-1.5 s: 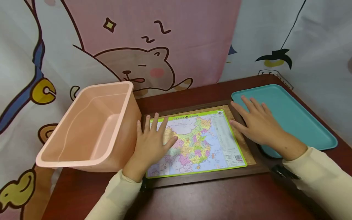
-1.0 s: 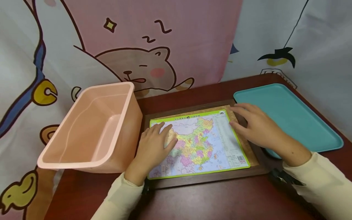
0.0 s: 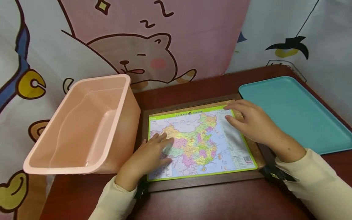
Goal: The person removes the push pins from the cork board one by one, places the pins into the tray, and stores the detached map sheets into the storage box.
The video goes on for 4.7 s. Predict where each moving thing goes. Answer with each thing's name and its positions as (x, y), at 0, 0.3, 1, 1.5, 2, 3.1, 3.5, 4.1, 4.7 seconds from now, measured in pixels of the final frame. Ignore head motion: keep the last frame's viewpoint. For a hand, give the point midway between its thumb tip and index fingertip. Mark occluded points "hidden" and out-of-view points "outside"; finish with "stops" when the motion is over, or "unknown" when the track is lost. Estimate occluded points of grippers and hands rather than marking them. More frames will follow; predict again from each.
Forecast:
right hand: (229, 113) (229, 115) (232, 119) (228, 114) (215, 115) (198, 113) (194, 112) stops

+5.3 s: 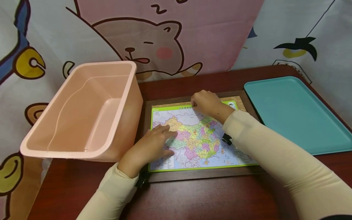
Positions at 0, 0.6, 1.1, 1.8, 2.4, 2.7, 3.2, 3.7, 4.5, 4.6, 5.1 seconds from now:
small metal push pin: (194, 106) (194, 106) (194, 106) (194, 105) (195, 105) (195, 105) (200, 104) (205, 104) (215, 103) (217, 102) (223, 101)
right hand: (197, 108) (198, 108) (200, 108) (200, 108) (200, 108) (201, 107) (207, 105) (211, 107) (221, 105) (222, 104) (229, 103)

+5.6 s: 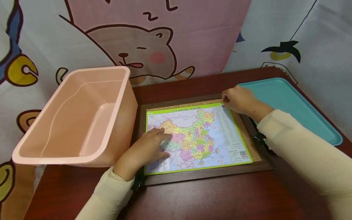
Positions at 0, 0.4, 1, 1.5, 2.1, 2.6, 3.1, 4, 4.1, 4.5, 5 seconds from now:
small metal push pin: (225, 101) (235, 98) (245, 97) (249, 100) (250, 102) (249, 102) (249, 103) hidden hidden hidden hidden
right hand: (229, 103) (239, 100) (248, 99) (254, 101) (255, 103) (254, 104) (254, 103) (250, 101) (249, 101) (244, 102) (239, 103)

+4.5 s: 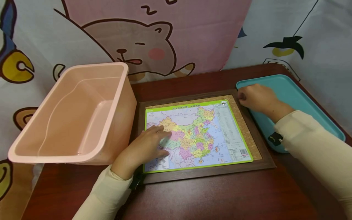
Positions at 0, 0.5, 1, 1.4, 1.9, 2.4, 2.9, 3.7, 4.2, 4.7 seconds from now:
right hand: (245, 100) (240, 100) (236, 102) (231, 103) stops

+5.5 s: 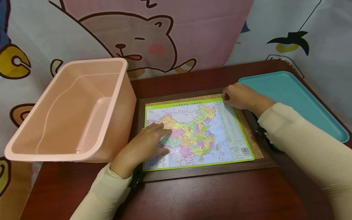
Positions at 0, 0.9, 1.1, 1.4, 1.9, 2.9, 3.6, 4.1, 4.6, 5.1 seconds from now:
small metal push pin: (225, 99) (224, 99) (224, 99) (224, 99) (224, 99) (225, 99) (226, 98) (234, 96) (242, 95) (252, 96)
right hand: (228, 101) (230, 103) (230, 103) (230, 103) (229, 102) (230, 102) (231, 101) (237, 97) (245, 96) (257, 98)

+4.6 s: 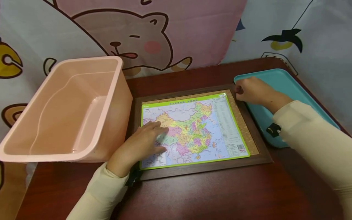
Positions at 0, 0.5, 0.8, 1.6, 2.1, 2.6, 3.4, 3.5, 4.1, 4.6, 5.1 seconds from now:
small metal push pin: (238, 92) (248, 94) (249, 96) (248, 96) (250, 95) hidden hidden hidden hidden hidden hidden
right hand: (241, 94) (252, 95) (255, 98) (255, 98) (253, 98) (246, 105) (244, 111) stops

